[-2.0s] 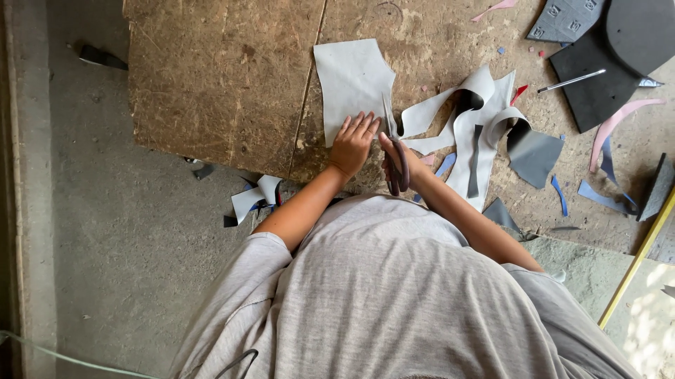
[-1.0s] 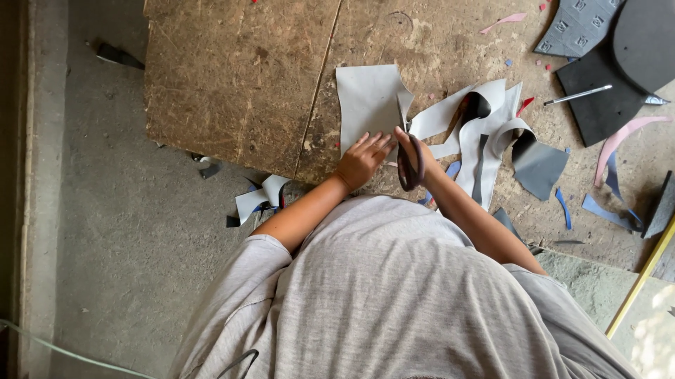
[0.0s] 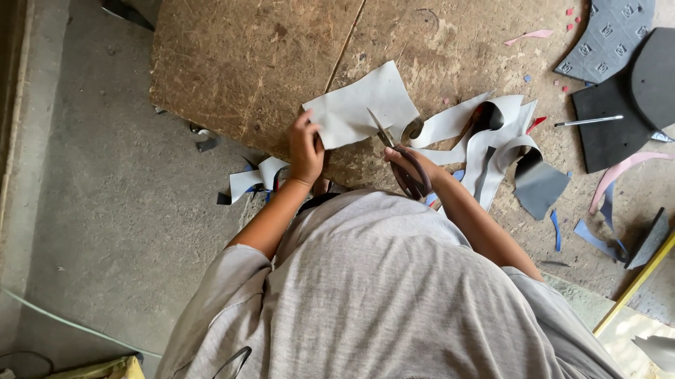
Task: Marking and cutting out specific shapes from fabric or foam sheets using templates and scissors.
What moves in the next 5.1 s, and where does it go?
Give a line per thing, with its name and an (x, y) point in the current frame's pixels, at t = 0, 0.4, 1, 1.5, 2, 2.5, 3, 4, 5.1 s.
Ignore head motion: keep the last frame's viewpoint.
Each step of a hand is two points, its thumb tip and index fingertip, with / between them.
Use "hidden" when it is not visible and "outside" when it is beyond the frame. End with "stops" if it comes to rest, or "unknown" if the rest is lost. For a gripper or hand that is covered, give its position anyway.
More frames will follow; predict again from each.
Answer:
brown-handled scissors: (401, 163) (395, 157) (397, 159) (401, 162) (401, 155) (410, 148) (438, 97) (452, 98) (452, 98)
light grey fabric square: (359, 105) (360, 100) (361, 103) (365, 107) (366, 111) (370, 126) (361, 65) outside outside
light grey rectangular fabric offcut: hidden hidden hidden hidden hidden (419, 107) (418, 82) stops
left hand: (323, 133)/(317, 132) (343, 132)/(333, 124) (340, 142)/(333, 122) (349, 136)/(334, 127) (360, 140)/(341, 121) (368, 156)/(352, 132) (358, 93)/(344, 72) outside outside
right hand: (384, 147)/(388, 166) (380, 143)/(380, 158) (380, 146)/(385, 159) (387, 144)/(386, 162) (391, 135)/(386, 155) (399, 124)/(397, 142) (435, 103)/(458, 88) (446, 104)/(469, 87) (453, 104)/(477, 88)

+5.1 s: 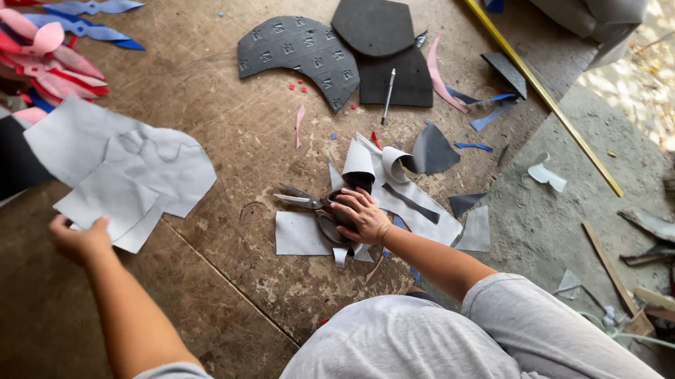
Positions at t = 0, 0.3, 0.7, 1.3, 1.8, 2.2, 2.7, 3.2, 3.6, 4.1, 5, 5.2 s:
light grey fabric square: (109, 202) (112, 192) (132, 182) (175, 154) (147, 142) (41, 145) (22, 166) (20, 165) (82, 87) (97, 138) (112, 144) (125, 140)
light grey fabric square: (140, 230) (155, 216) (159, 210) (205, 186) (182, 173) (139, 173) (79, 174) (80, 174) hidden hidden hidden hidden
grey fabric piece with pen outline: (79, 137) (79, 137) (79, 137) (79, 137) (42, 157) (20, 144) outside outside outside outside outside outside
black fabric square: (16, 156) (16, 156) (16, 156) (16, 156) (16, 156) outside (24, 130) (23, 123) (63, 116) (107, 108) (131, 130) (137, 124)
left hand: (101, 212)/(58, 215) (114, 210)/(64, 210) (115, 191)/(98, 186) (158, 171)/(147, 171) (126, 156)/(120, 162) (37, 168)/(41, 175) (12, 187)/(20, 195) (7, 180)/outside (47, 96)/(14, 81) (74, 161)/(64, 159) (72, 150)/(67, 136) (85, 144)/(75, 134)

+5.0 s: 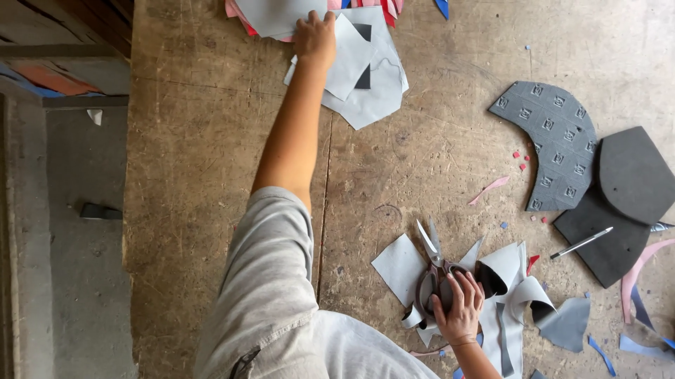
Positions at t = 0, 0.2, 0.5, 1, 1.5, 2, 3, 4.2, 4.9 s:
light grey fabric square: (346, 58) (356, 64) (351, 31) (308, 25) (310, 22) (308, 22) (422, 39) (360, 82) (360, 82)
grey fabric piece with pen outline: (382, 68) (388, 65) (402, 15) (328, 46) (332, 47) (328, 51) hidden (411, 74) (411, 74)
black fabric square: (362, 58) (371, 59) (382, 8) hidden hidden hidden (482, 11) (393, 79) (393, 79)
large grey fabric sheet: (276, 15) (276, 15) (276, 15) (252, 15) (256, 9) (257, 8) (423, 65) (415, 46) (415, 46)
curved pink fabric piece: (236, 11) (236, 11) (236, 11) (236, 11) (236, 11) (236, 11) (236, 11) (312, 5) (316, 12)
left hand: (321, 36)/(329, 23) (333, 41)/(335, 28) (324, 5)/outside (281, 23)/(266, 17) (281, 26)/(275, 26) (273, 26)/(274, 23) (387, 14)/outside outside/(289, 7) outside/(288, 5)

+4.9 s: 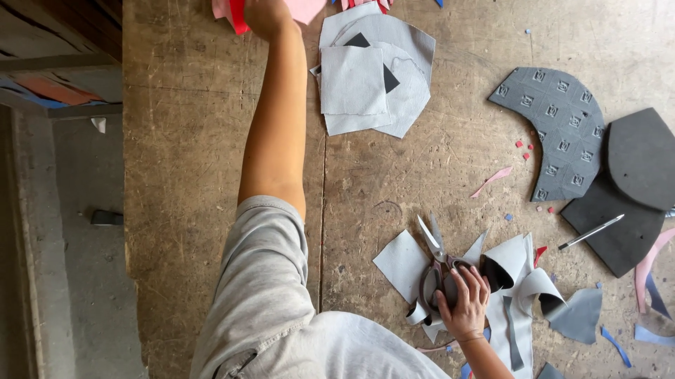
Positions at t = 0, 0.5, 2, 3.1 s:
light grey fabric square: (352, 80) (352, 80) (369, 83) (445, 123)
rounded grey fabric panel: (406, 112) (406, 112) (406, 112) (432, 164)
black fabric square: (387, 77) (387, 77) (387, 77) (472, 98)
large grey fabric sheet: (409, 40) (409, 40) (409, 40) (422, 140)
curved pink fabric piece: (301, 9) hidden (420, 160) (420, 160)

